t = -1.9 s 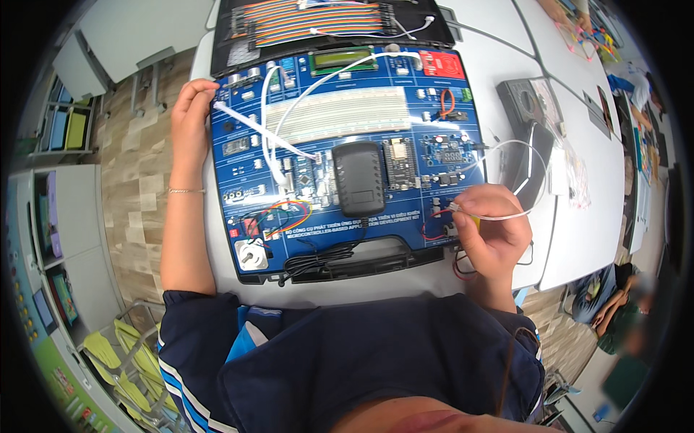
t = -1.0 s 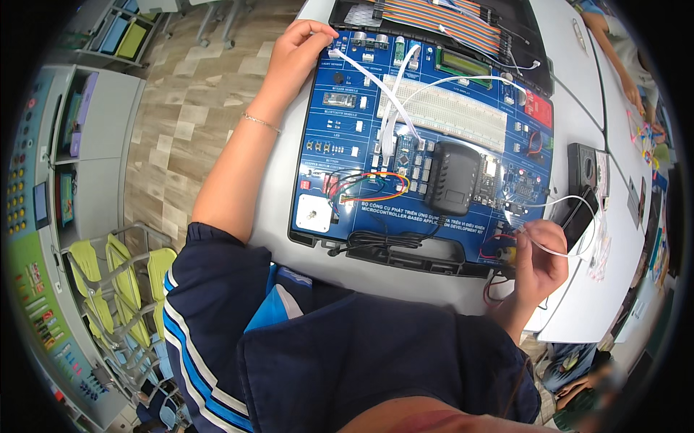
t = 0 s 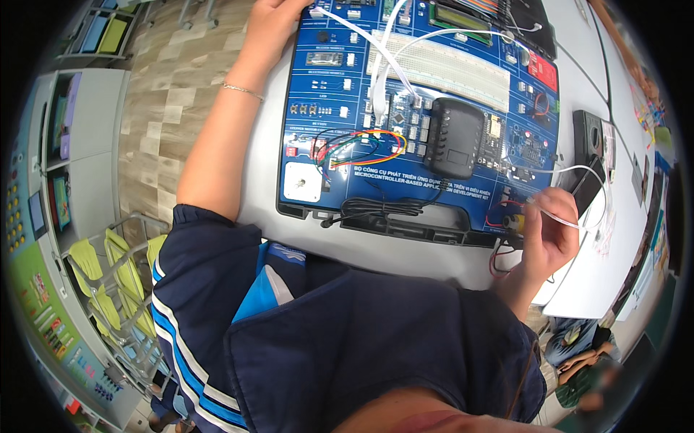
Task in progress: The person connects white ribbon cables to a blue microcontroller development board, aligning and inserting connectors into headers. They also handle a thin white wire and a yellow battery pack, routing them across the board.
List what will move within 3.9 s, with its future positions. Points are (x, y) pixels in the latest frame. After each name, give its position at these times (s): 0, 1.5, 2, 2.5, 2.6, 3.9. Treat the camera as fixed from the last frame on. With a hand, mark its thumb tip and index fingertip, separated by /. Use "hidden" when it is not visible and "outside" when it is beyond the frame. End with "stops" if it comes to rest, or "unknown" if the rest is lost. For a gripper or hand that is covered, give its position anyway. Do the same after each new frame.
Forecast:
right hand: (527, 205)/(541, 197) (538, 212)/(550, 201) (578, 214)/(589, 212) (583, 230)/(598, 225) (583, 229)/(598, 222) (585, 238)/(603, 234)

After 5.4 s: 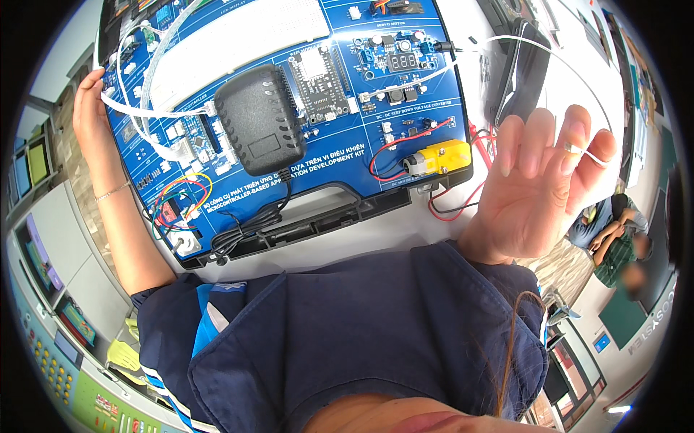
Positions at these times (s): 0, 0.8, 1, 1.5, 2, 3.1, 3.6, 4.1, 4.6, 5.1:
thin white two-wire cable: (537, 44) (536, 35) (535, 35) (532, 33) (536, 33) (515, 43) (513, 42) (510, 30) (509, 23) (504, 25)

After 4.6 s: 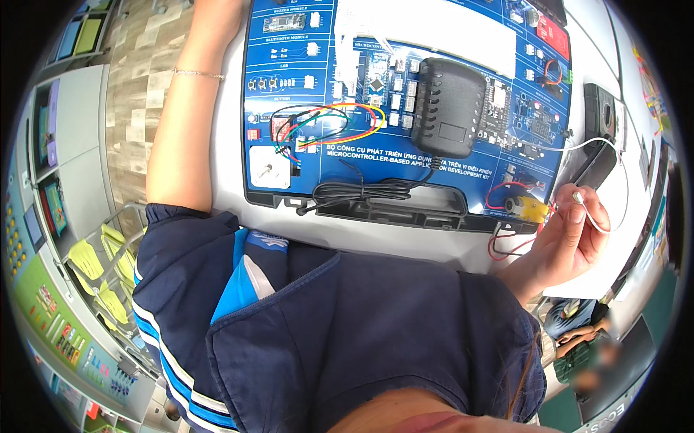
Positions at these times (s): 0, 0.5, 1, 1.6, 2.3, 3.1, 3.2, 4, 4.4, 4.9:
thin white two-wire cable: (609, 143) (605, 142) (608, 142) (608, 141) (596, 150) (612, 168) (614, 170) (524, 182) (519, 159) (502, 151)
right hand: (570, 209)/(590, 202) (570, 202)/(587, 192) (569, 202)/(584, 196) (568, 200)/(582, 195) (575, 197)/(582, 184) (582, 186)/(591, 169) (576, 182)/(587, 167) (369, 126)/(375, 115) (373, 118)/(378, 103) (372, 116)/(374, 106)

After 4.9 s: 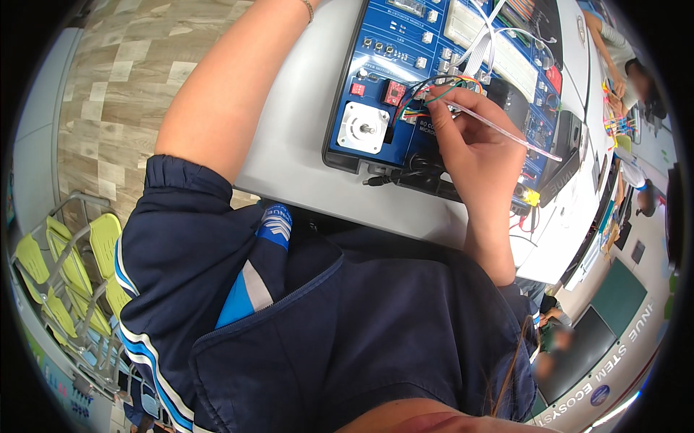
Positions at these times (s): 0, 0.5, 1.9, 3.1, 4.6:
thin white two-wire cable: (537, 149) (530, 137) (534, 152) (524, 159) (529, 142)

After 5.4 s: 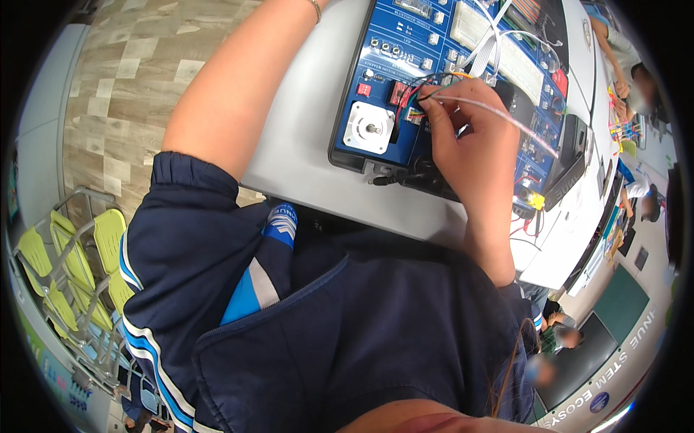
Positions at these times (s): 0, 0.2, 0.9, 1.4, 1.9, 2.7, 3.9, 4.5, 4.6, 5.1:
thin white two-wire cable: (531, 134) (535, 138) (510, 135) stops
white flat ribbon cable: hidden hidden hidden (545, 32) (545, 32) (540, 25) (609, 192) stops
right hand: (434, 100)/(433, 99) (431, 104)/(434, 96) (555, 171)/(559, 159) (533, 160)/(544, 150) (571, 135)/(573, 127) (578, 46)/(574, 48) (575, 154)/(578, 132) (574, 165)/(579, 134) (572, 165)/(578, 134) (579, 167)/(578, 141)

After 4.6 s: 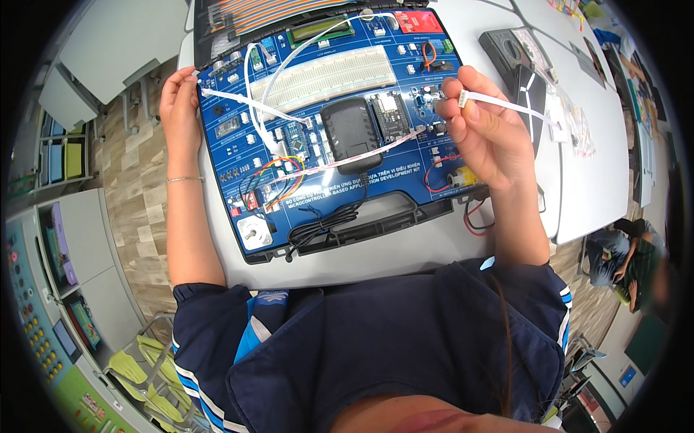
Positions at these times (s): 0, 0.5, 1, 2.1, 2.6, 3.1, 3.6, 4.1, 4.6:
white flat ribbon cable: (516, 107) (513, 108) (505, 91) (498, 106) (503, 96) (487, 90) (482, 90) (469, 88) (460, 88)
right hand: (472, 107)/(452, 65) (482, 101)/(454, 75) (493, 91)/(462, 83) (481, 109)/(461, 77) (496, 80)/(489, 58) (504, 81)/(490, 61) (502, 86)/(491, 65) (503, 96)/(492, 73) (495, 97)/(486, 76)

